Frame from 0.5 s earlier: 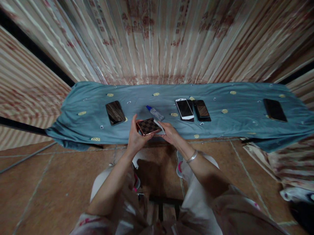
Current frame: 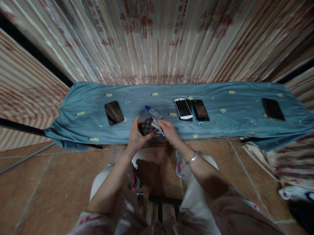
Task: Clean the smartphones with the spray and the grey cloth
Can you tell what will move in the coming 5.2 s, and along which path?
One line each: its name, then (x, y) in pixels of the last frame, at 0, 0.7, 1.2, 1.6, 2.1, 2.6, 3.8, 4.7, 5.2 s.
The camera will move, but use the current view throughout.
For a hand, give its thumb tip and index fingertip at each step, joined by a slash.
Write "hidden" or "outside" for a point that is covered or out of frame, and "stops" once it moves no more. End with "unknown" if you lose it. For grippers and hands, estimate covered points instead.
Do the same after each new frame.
flip smartphone with checkered brown back: (147, 127) (154, 128) (151, 126) (144, 123) (145, 124) (152, 127) (152, 126) (147, 124) (146, 122)
small grey cloth: (157, 125) (157, 122) (153, 122) (147, 126) (150, 122) (153, 124) (156, 120) (151, 127) (152, 127)
left hand: (152, 134)/(140, 116) (155, 129)/(153, 125) (150, 124)/(154, 122) (142, 120)/(151, 122) (136, 119)/(149, 120) (150, 124)/(156, 123) (160, 134)/(152, 121) (146, 121)/(151, 126) (146, 120)/(151, 126)
right hand: (157, 120)/(155, 127) (160, 117)/(154, 121) (154, 119)/(151, 114) (149, 127)/(144, 123) (151, 126)/(146, 121) (154, 122)/(149, 116) (159, 120)/(157, 117) (153, 130)/(147, 123) (153, 130)/(148, 122)

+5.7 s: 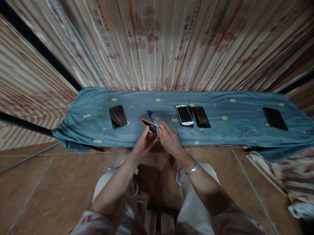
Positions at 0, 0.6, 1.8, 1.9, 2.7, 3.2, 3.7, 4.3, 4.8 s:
flip smartphone with checkered brown back: (151, 127) (157, 132) (171, 146) (169, 143) (162, 136) (158, 135) (157, 136) (158, 134) (156, 132)
small grey cloth: (158, 126) (168, 120) (174, 122) (175, 120) (170, 120) (156, 124) (153, 125) (161, 120) (155, 125)
left hand: (149, 124)/(154, 129) (153, 134)/(160, 139) (165, 150)/(176, 154) (160, 143)/(178, 153) (154, 136)/(170, 142) (152, 134)/(163, 134) (153, 135)/(161, 134) (152, 133)/(163, 137) (150, 132)/(158, 129)
right hand: (159, 130)/(154, 122) (170, 120)/(164, 117) (174, 121)/(168, 121) (175, 119)/(170, 119) (170, 119)/(166, 118) (159, 129)/(152, 125) (157, 132)/(150, 127) (164, 124)/(159, 117) (158, 130)/(151, 124)

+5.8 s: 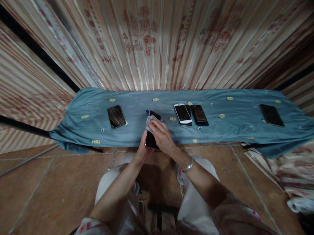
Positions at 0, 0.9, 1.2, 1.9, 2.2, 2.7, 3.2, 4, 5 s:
flip smartphone with checkered brown back: (153, 131) (154, 130) (152, 130) (144, 125) (140, 124) (142, 124) (152, 130) (153, 131) (155, 136)
small grey cloth: (151, 124) (157, 118) (151, 123) (144, 133) (145, 133) (148, 131) (157, 125) (158, 126) (164, 122)
left hand: (146, 131)/(155, 127) (148, 130)/(159, 133) (145, 129)/(156, 126) (137, 127)/(148, 129) (132, 126)/(144, 126) (135, 127)/(146, 126) (144, 132)/(153, 130) (145, 130)/(155, 132) (146, 135)/(161, 138)
right hand: (154, 131)/(146, 124) (160, 123)/(154, 117) (154, 130)/(147, 123) (147, 144)/(136, 138) (149, 143)/(139, 136) (152, 137)/(145, 130) (159, 126)/(154, 119) (160, 126)/(155, 120) (163, 119)/(160, 118)

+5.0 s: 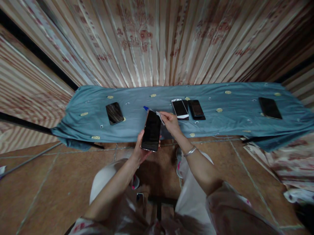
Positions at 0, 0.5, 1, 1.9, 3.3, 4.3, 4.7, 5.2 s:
flip smartphone with checkered brown back: (152, 131) (156, 138) (153, 138) (155, 138) (146, 129) (140, 139) (136, 134) (134, 130)
small grey cloth: (160, 117) (152, 118) (148, 125) (155, 120) (152, 128) (150, 137) (156, 140) (154, 140)
left hand: (143, 130)/(157, 132) (150, 133)/(160, 137) (148, 132)/(153, 134) (153, 137)/(155, 143) (141, 131)/(148, 133) (142, 145)/(142, 134) (141, 141)/(137, 133) (144, 139)/(134, 127)
right hand: (159, 114)/(156, 113) (156, 118)/(150, 117) (150, 130)/(142, 130) (157, 118)/(152, 116) (149, 127)/(148, 129) (146, 138)/(147, 140) (150, 136)/(151, 139) (149, 135)/(149, 137)

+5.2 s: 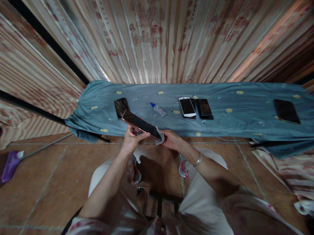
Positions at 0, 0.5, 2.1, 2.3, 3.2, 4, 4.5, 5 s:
flip smartphone with checkered brown back: (141, 125) (140, 124) hidden (139, 123) (141, 124) (153, 135) (153, 139) (152, 139)
small grey cloth: (159, 136) (157, 139) (152, 132) (153, 132) (157, 127) (152, 127) (152, 123) (150, 128)
right hand: (155, 130)/(155, 133) (154, 133)/(154, 136) (150, 132)/(148, 132) (152, 130)/(151, 129) (159, 123)/(157, 126) (156, 130)/(147, 125) (157, 129)/(149, 120) (154, 134)/(145, 128)

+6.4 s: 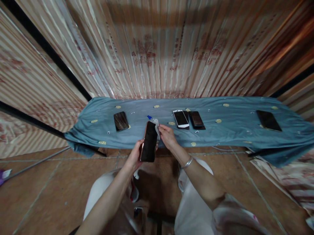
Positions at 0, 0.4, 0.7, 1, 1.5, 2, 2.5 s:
flip smartphone with checkered brown back: (149, 142) (139, 146) (134, 152) (125, 152) (136, 151) (138, 150) (134, 153)
small grey cloth: (157, 128) (147, 138) (143, 145) (136, 162) (145, 170) (153, 166) (149, 163)
left hand: (144, 139)/(152, 140) (132, 144)/(137, 144) (126, 150)/(128, 152) (118, 152)/(119, 155) (130, 150)/(140, 149) (136, 152)/(139, 146) (137, 157)/(133, 151)
right hand: (156, 126)/(155, 126) (144, 134)/(143, 136) (139, 142)/(138, 143) (131, 159)/(131, 161) (143, 164)/(142, 163) (153, 165)/(152, 163) (149, 162)/(147, 161)

